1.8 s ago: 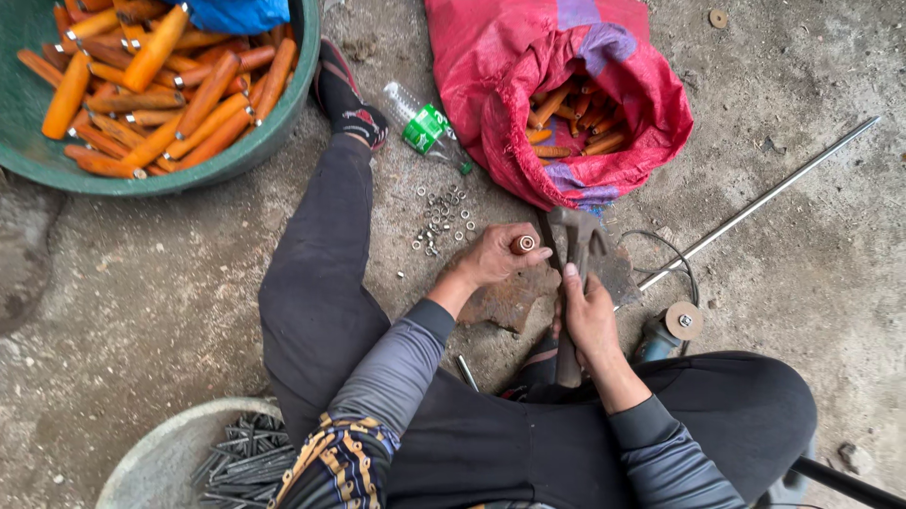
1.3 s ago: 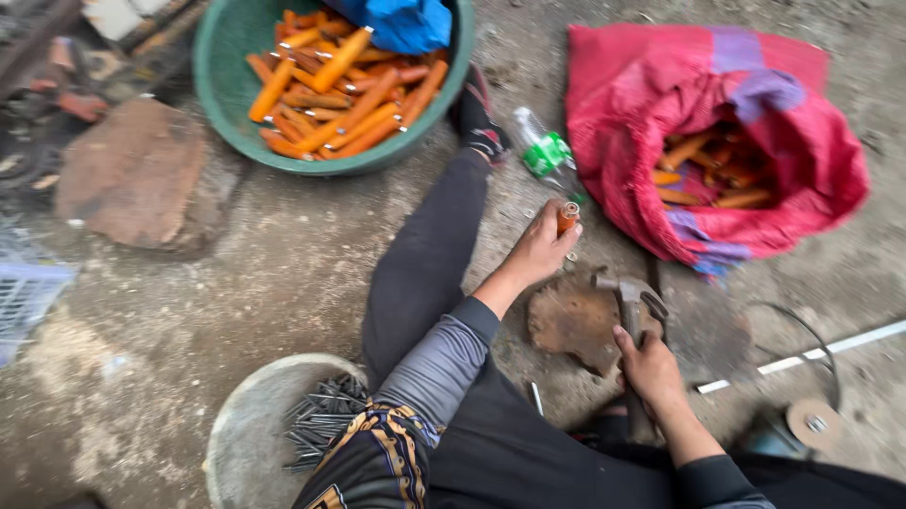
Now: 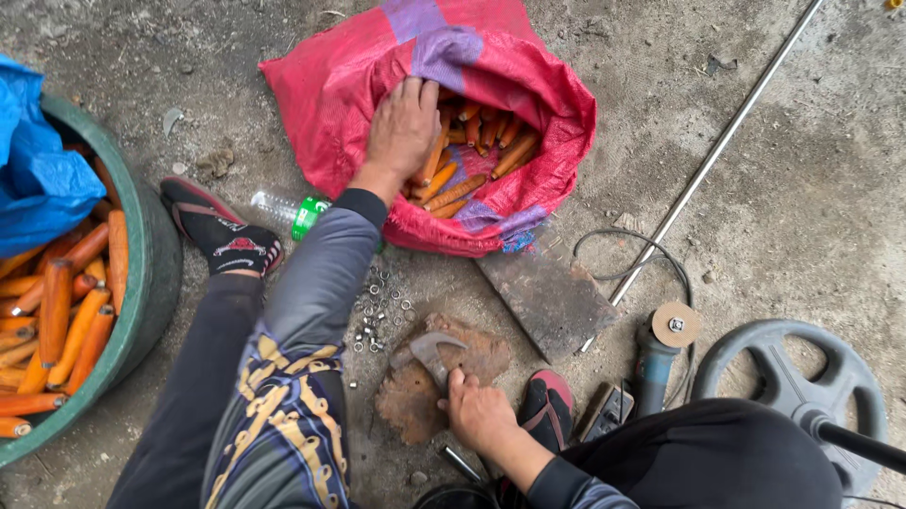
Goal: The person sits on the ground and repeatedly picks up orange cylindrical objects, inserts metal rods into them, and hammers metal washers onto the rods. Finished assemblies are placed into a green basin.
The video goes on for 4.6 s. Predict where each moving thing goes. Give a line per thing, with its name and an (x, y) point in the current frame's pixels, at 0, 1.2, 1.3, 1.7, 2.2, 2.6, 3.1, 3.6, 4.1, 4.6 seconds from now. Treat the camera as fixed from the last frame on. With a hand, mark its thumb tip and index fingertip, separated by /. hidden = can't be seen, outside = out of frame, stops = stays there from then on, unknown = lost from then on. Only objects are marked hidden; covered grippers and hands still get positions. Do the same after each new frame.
claw hammer: (444, 376) (441, 372) (445, 372) (447, 367) (437, 363) (444, 418) stops
yellow-orange wooden handle: hidden (457, 197) (457, 197) (458, 184) (512, 199) (456, 349) (415, 349) (404, 354) (385, 370) (391, 381)
red woven sack: (439, 127) (448, 165) (453, 169) (435, 186) stops
small metal ring: hidden hidden hidden hidden hidden hidden hidden (343, 305) (332, 344) (344, 355)
left hand: (432, 120)/(428, 90) (410, 62)/(400, 49) (429, 87)/(419, 57) (467, 207)/(455, 188) (499, 223)/(491, 184) (412, 357)/(437, 321) (344, 320)/(342, 315) (354, 311)/(335, 306) (331, 362)/(334, 338) (337, 370)/(342, 347)
right hand: (439, 403)/(460, 370) (444, 399)/(463, 384) (444, 398)/(467, 385) (445, 395)/(467, 381) (434, 390)/(458, 372) (465, 313)/(420, 340) (428, 363)/(411, 344) (402, 373)/(398, 353) (391, 400)/(400, 361) (400, 407)/(407, 362)

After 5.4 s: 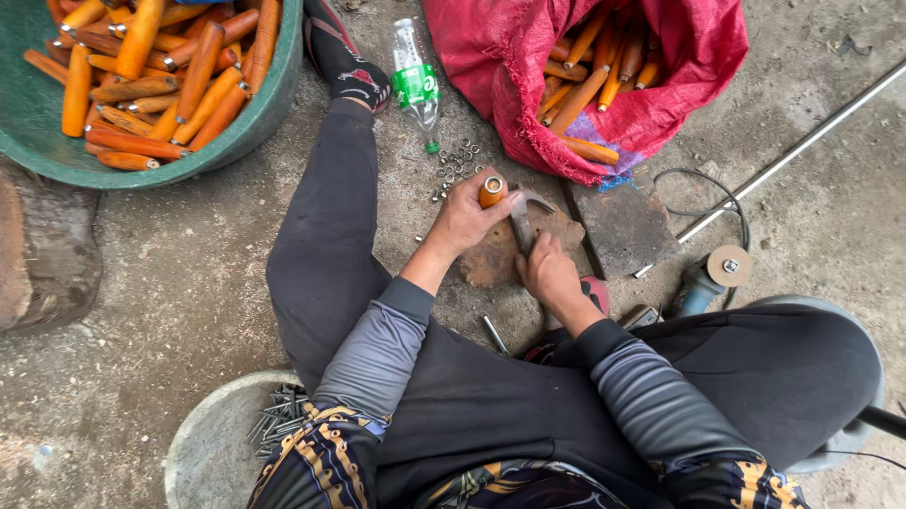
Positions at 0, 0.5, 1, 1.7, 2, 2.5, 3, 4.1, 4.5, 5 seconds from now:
claw hammer: (527, 238) (589, 230) (557, 247) (572, 250) (559, 245) (559, 247) (543, 252) (577, 280) (568, 243) (545, 249)
yellow-orange wooden handle: (493, 191) (518, 222) (514, 225) (523, 217) (520, 219) hidden hidden (508, 236) (482, 188) (224, 104)
small metal ring: (493, 184) (523, 218) (527, 215) (532, 211) hidden hidden hidden (519, 167) (448, 124) (223, 86)
left hand: (519, 199)/(501, 201) (536, 231)/(536, 217) (538, 233)/(533, 213) (540, 234)/(542, 215) (545, 231)/(541, 218) (541, 229)/(538, 215) (536, 229)/(539, 209) (529, 198)/(530, 151) (452, 136)/(468, 130) (229, 96)/(196, 78)
right hand: (518, 253)/(545, 238) (581, 271)/(602, 255) (548, 273)/(578, 270) (547, 272)/(579, 267) (550, 273)/(582, 271) (546, 265)/(576, 269) (534, 270)/(566, 267) (565, 253)/(564, 278) (552, 246)/(574, 253) (538, 262)/(560, 243)

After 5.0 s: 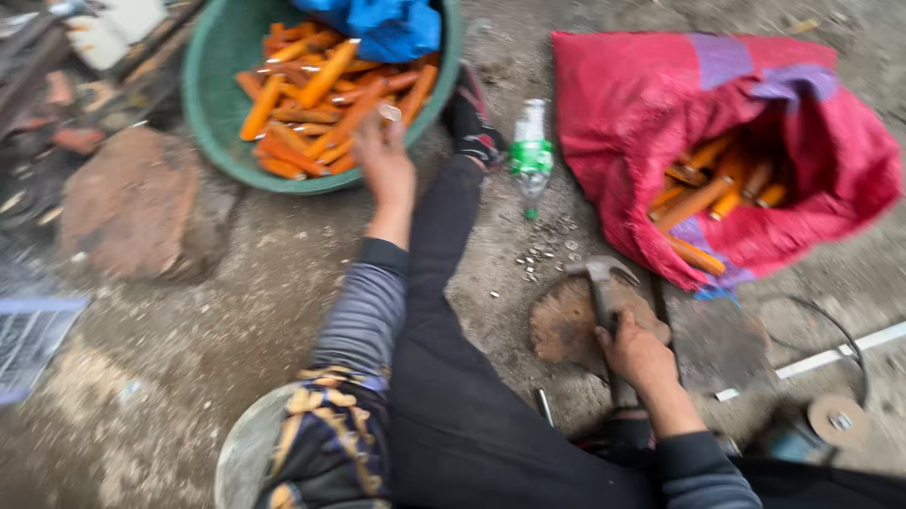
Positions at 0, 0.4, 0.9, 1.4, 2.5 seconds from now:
claw hammer: (607, 318) (597, 311) (578, 311) stops
yellow-orange wooden handle: (379, 124) (337, 135) stops
small metal ring: (389, 112) (374, 135) stops
pair of orange wooden handles: (695, 254) (695, 254) (695, 254) (634, 246) (724, 198)
left hand: (394, 120)/(377, 101) (480, 162)/(493, 131) (515, 233)/(519, 224) (525, 225)/(524, 219) (531, 227)/(532, 220)
right hand: (597, 328)/(621, 318) (589, 337)/(613, 328) (667, 261)/(678, 261) (639, 259)/(643, 244) (760, 188)/(758, 192)

